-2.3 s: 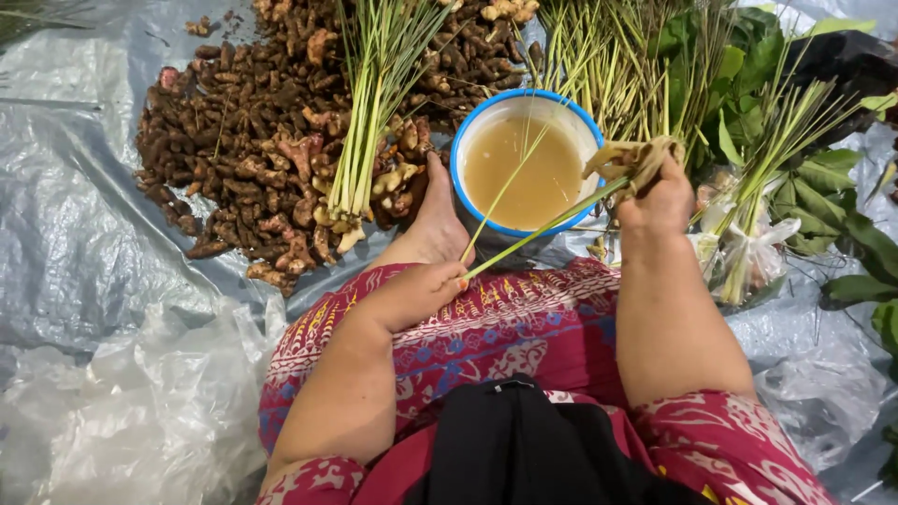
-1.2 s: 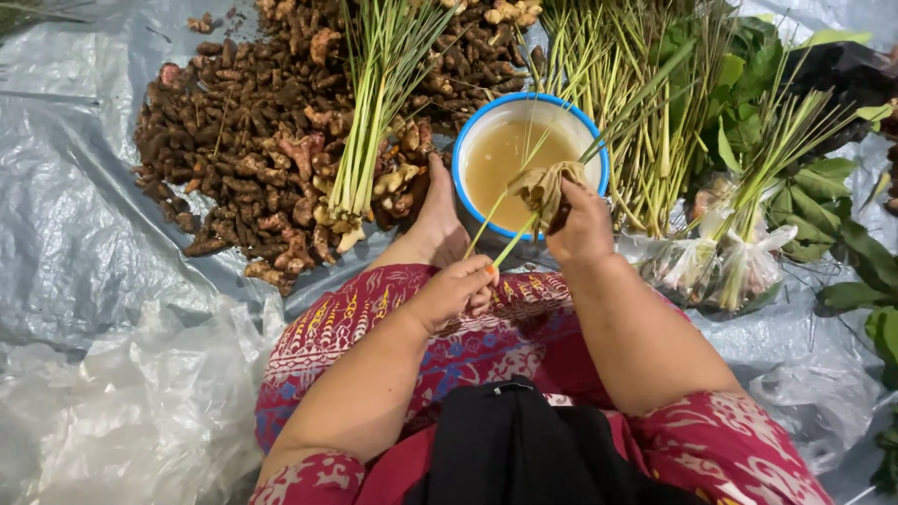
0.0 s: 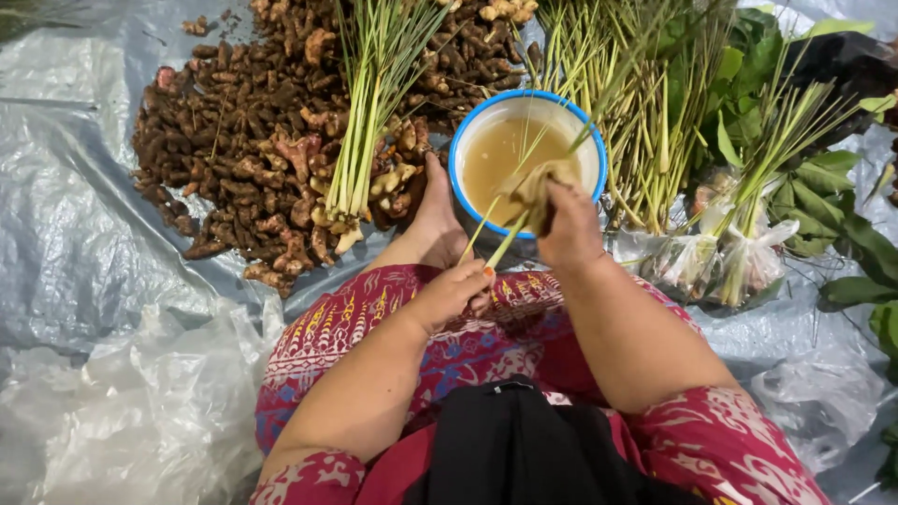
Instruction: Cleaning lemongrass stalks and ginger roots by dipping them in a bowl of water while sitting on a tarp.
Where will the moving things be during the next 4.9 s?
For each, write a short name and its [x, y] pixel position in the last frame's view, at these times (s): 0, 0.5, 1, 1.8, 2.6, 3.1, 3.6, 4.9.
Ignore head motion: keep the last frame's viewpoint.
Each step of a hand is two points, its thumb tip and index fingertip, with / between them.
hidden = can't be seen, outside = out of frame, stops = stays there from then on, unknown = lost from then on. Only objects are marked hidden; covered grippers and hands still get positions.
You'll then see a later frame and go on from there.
crumpled tan cloth: [542, 191] [483, 242] [462, 275] [509, 218] [467, 246] [498, 211] [467, 244] [523, 267]
thick leafy lemongrass stalk: [572, 146] [470, 127] [277, 183] [245, 228] [276, 221] [245, 221] [264, 231] [355, 468]
left hand: [494, 268]/[493, 286] [442, 236]/[445, 228] [397, 224]/[413, 227] [374, 221]/[388, 226] [417, 229]/[434, 234] [379, 216]/[397, 224] [403, 229]/[420, 237] [499, 363]/[502, 351]
right hand: [501, 209]/[500, 199] [473, 239]/[466, 234] [466, 261]/[458, 256] [510, 211]/[506, 195] [467, 260]/[456, 227] [514, 218]/[498, 201] [463, 256]/[468, 244] [506, 246]/[504, 242]

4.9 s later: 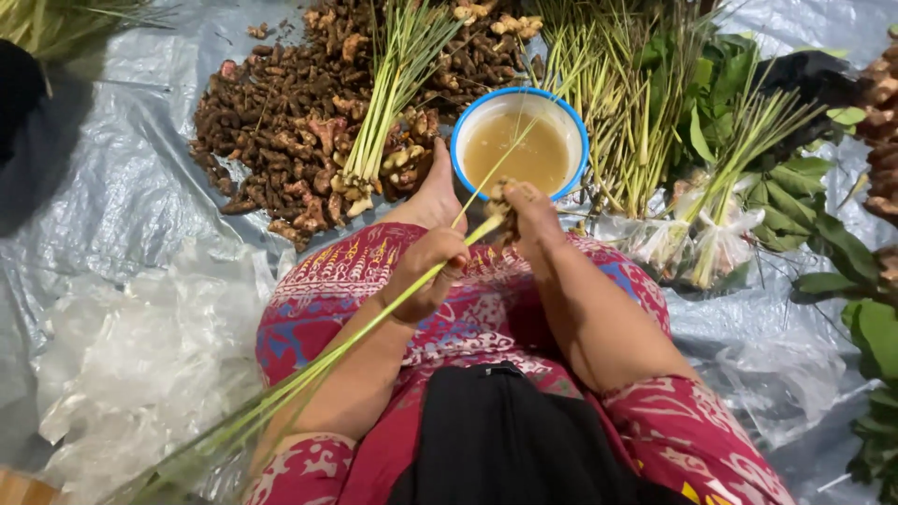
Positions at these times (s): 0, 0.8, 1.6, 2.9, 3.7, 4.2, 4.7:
crumpled tan cloth: [501, 210] [485, 241] [475, 244] [476, 222] [497, 229] [578, 189] [620, 186]
thick leafy lemongrass stalk: [337, 351] [252, 238] [275, 174] [306, 166] [535, 189] [540, 207] [334, 63]
left hand: [463, 261]/[470, 261] [429, 227]/[438, 225] [387, 195]/[397, 206] [436, 215]/[443, 236] [478, 277]/[468, 284] [408, 286]/[401, 296] [340, 172]/[339, 182]
right hand: [485, 187]/[486, 190] [489, 235]/[477, 213] [492, 241]/[478, 231] [469, 248]/[467, 226] [513, 202]/[506, 191] [618, 161]/[605, 158] [653, 164]/[654, 162]

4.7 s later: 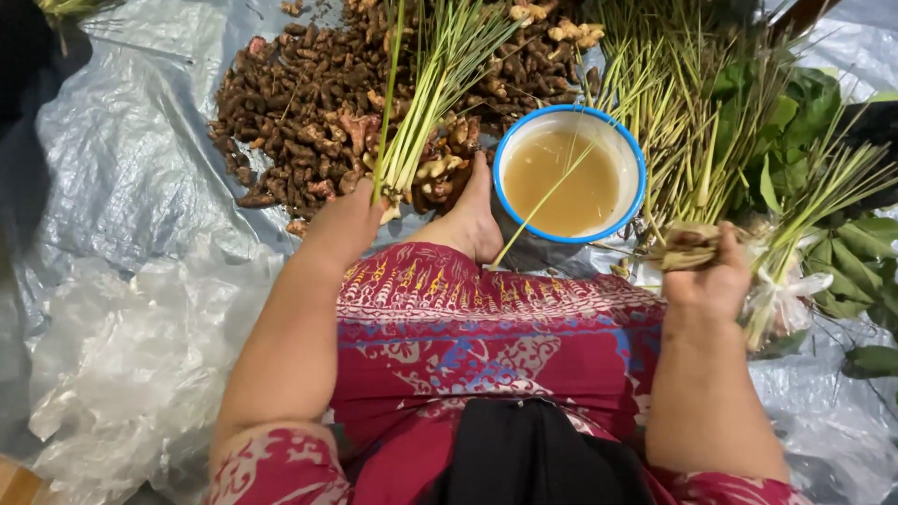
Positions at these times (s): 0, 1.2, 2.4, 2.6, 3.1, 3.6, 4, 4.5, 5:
crumpled tan cloth: [683, 247] [649, 231] [542, 245] [569, 236] [659, 207] [612, 205] [567, 224] [535, 231] [544, 222]
thin lemongrass stalk: [568, 171] [568, 171] [569, 198] [584, 207] [603, 240] [530, 164] [580, 211] [562, 187] [536, 169]
left hand: [384, 203]/[380, 212] [423, 151]/[416, 153] [529, 269]/[531, 279] [517, 282]/[517, 291] [469, 305]/[468, 314] [477, 260]/[482, 268] [505, 291]/[507, 298] [503, 276]/[504, 288] [490, 265]/[493, 279]
right hand: [726, 231]/[727, 228] [679, 215]/[683, 208] [553, 234]/[554, 217] [577, 220]/[577, 204] [694, 204]/[688, 192] [647, 200]/[622, 183] [599, 206]/[599, 211] [559, 211]/[554, 197] [553, 229]/[561, 205]

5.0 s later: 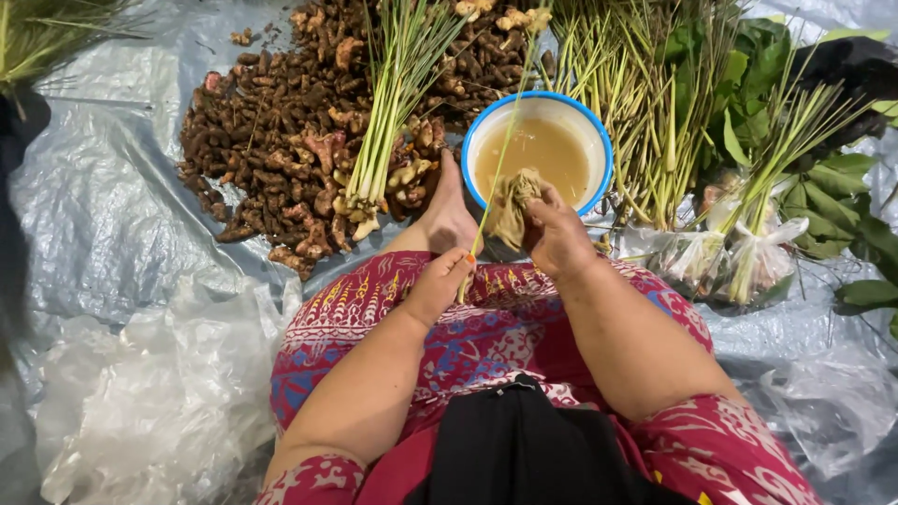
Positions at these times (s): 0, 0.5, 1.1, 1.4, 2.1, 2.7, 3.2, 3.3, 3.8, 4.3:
crumpled tan cloth: [514, 205] [492, 231] [542, 199] [489, 232] [519, 210] [473, 247] [465, 271] [466, 271] [492, 262] [461, 267]
thin lemongrass stalk: [502, 154] [512, 158] [560, 174] [517, 160] [548, 171] [393, 158] [316, 193] [319, 194] [312, 215] [335, 195]
left hand: [470, 257]/[475, 270] [479, 258]/[477, 273] [489, 271]/[492, 277] [476, 260]/[482, 270] [481, 267]/[487, 276] [432, 228]/[432, 208] [395, 225]/[408, 233] [394, 226]/[405, 234] [343, 218]/[355, 228] [412, 232]/[417, 241]
right hand: [523, 211]/[528, 186] [511, 209]/[486, 202] [553, 180]/[545, 179] [490, 220]/[488, 208] [518, 189]/[508, 188] [473, 266]/[470, 261] [457, 278]/[459, 278] [459, 284]/[464, 286] [493, 275]/[489, 272] [463, 281]/[459, 262]

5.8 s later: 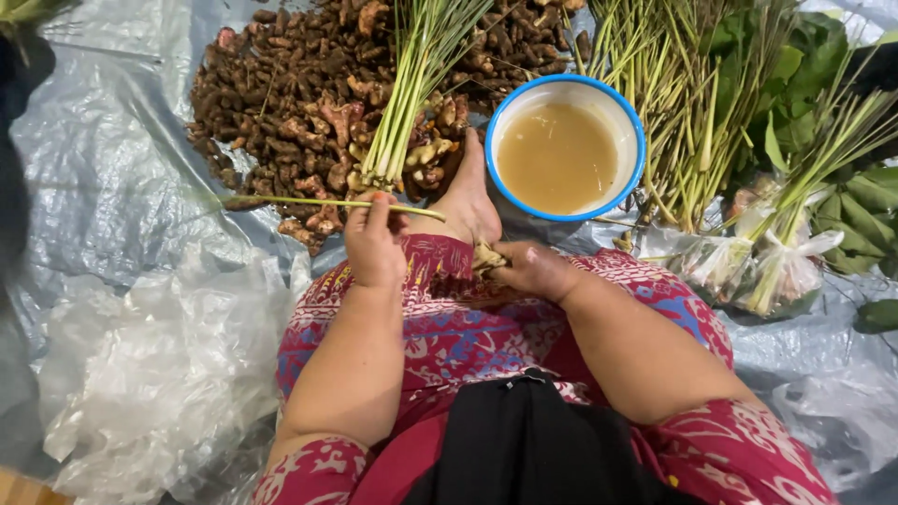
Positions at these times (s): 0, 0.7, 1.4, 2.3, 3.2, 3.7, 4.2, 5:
crumpled tan cloth: [487, 261] [485, 257] [530, 209] [659, 166] [550, 194] [504, 230] [466, 266] [478, 277]
thin lemongrass stalk: [302, 201] [336, 170] [546, 180] [602, 206] [581, 160] [532, 125] [368, 115] [383, 40]
left hand: [376, 193]/[388, 202] [441, 212]/[451, 221] [501, 276]/[500, 290] [475, 293]/[469, 301] [485, 265]/[485, 272] [459, 232]/[462, 212] [418, 188]/[430, 197] [375, 122]/[379, 108]
right hand: [487, 273]/[488, 263] [481, 262]/[476, 260] [522, 211]/[520, 206] [687, 148]/[671, 146] [557, 187]/[557, 177] [490, 225]/[489, 214] [463, 272]/[456, 269] [478, 288]/[469, 283]

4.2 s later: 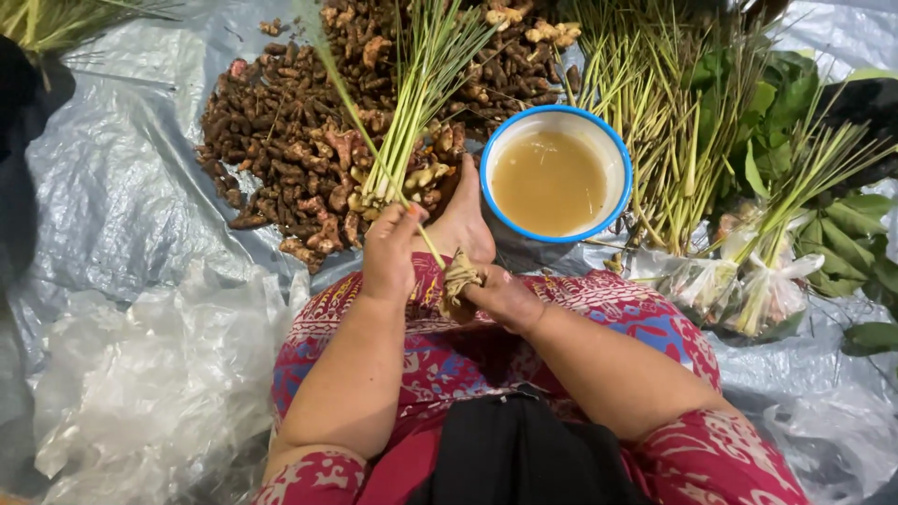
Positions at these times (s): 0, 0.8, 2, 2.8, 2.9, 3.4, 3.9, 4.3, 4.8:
crumpled tan cloth: [459, 283] [470, 294] [473, 277] [621, 177] [693, 158] [678, 198] [639, 206] [656, 206] [684, 205]
thin lemongrass stalk: [368, 140] [384, 72] hidden hidden hidden hidden hidden hidden hidden
left hand: [413, 208]/[424, 216] [375, 147]/[380, 134] [378, 169]/[375, 160] [430, 154]/[439, 140] [473, 198]/[482, 182] [482, 227]/[494, 219] [483, 224]/[492, 215] [487, 223]/[497, 218] [480, 225]/[490, 219]
right hand: [456, 289]/[448, 286] [470, 305]/[461, 300] [473, 285]/[467, 281] [617, 175]/[615, 151] [687, 147]/[688, 130] [669, 169]/[673, 183] [647, 198]/[647, 204] [643, 195]/[651, 206] [704, 180]/[694, 187]

